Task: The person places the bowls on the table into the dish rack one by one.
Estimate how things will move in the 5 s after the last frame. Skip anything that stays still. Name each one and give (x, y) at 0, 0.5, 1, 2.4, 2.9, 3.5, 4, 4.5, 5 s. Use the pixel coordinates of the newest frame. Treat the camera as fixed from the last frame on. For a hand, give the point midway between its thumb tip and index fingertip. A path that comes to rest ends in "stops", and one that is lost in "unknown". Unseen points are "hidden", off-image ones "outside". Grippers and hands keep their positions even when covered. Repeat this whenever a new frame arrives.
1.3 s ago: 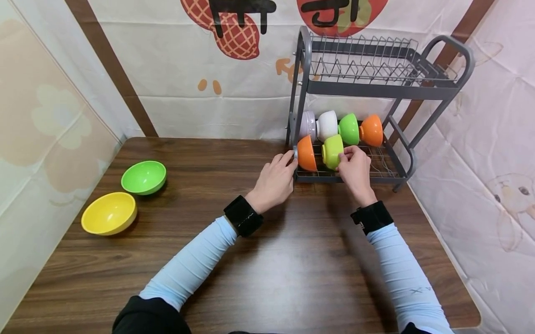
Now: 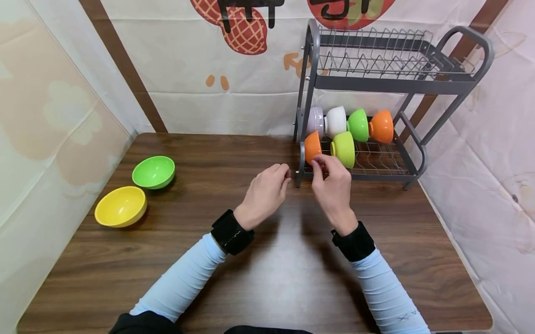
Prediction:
yellow bowl: (120, 207) (120, 207) (120, 207) (117, 204) (125, 204) (165, 183) (188, 179) (208, 177) (227, 170)
left hand: (278, 179) (235, 179) (161, 190) (119, 217) (123, 214) (163, 196) (187, 193) (206, 193) (221, 188)
right hand: (303, 160) (278, 169) (247, 178) (213, 197) (213, 195) (214, 195) (221, 188) (227, 183) (235, 181)

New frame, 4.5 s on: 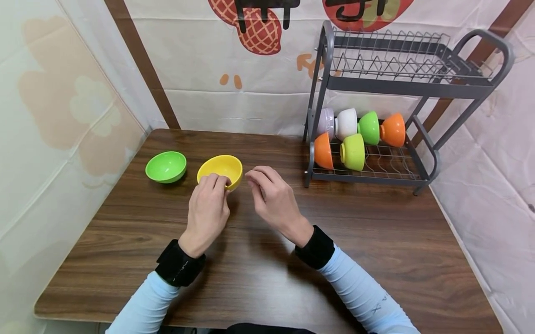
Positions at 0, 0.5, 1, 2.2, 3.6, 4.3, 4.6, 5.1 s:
yellow bowl: (220, 173) (239, 167) (258, 161) (309, 152) (387, 149) (379, 151) stops
left hand: (217, 188) (232, 183) (250, 178) (279, 156) (304, 158) stops
right hand: (238, 179) (245, 177) (258, 176) (308, 167) (385, 153) (377, 152) stops

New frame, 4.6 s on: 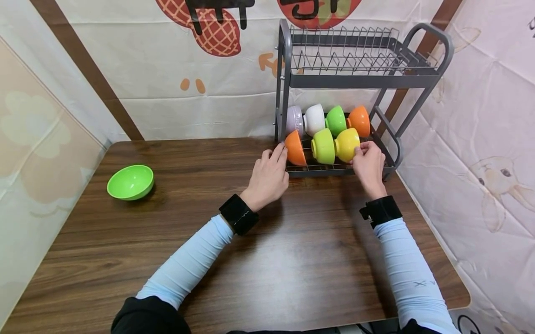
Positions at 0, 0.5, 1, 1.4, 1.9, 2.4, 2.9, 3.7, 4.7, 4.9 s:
bright green bowl: (130, 183) (130, 183) (130, 183) (130, 183) (130, 183) (130, 183) (130, 183) (127, 181) (147, 179) (155, 179)
left hand: (274, 159) (275, 159) (271, 160) (263, 174) (257, 179) (236, 172) (157, 171) (129, 193) (151, 195) (158, 194)
right hand: (346, 146) (347, 147) (345, 144) (314, 146) (281, 161) (265, 168) (235, 172) (195, 192) (202, 190) (204, 190)

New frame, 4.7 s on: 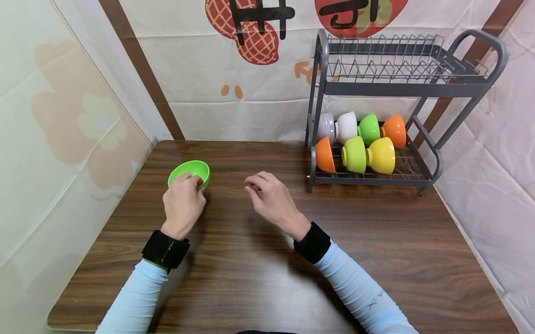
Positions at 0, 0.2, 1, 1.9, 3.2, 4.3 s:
bright green bowl: (189, 173) (195, 174) (239, 171) (264, 163) (354, 147) hidden
left hand: (191, 188) (197, 188) (235, 187) (258, 183) (300, 157) unknown
right hand: (236, 186) (237, 187) (252, 180) (265, 181) (348, 163) unknown

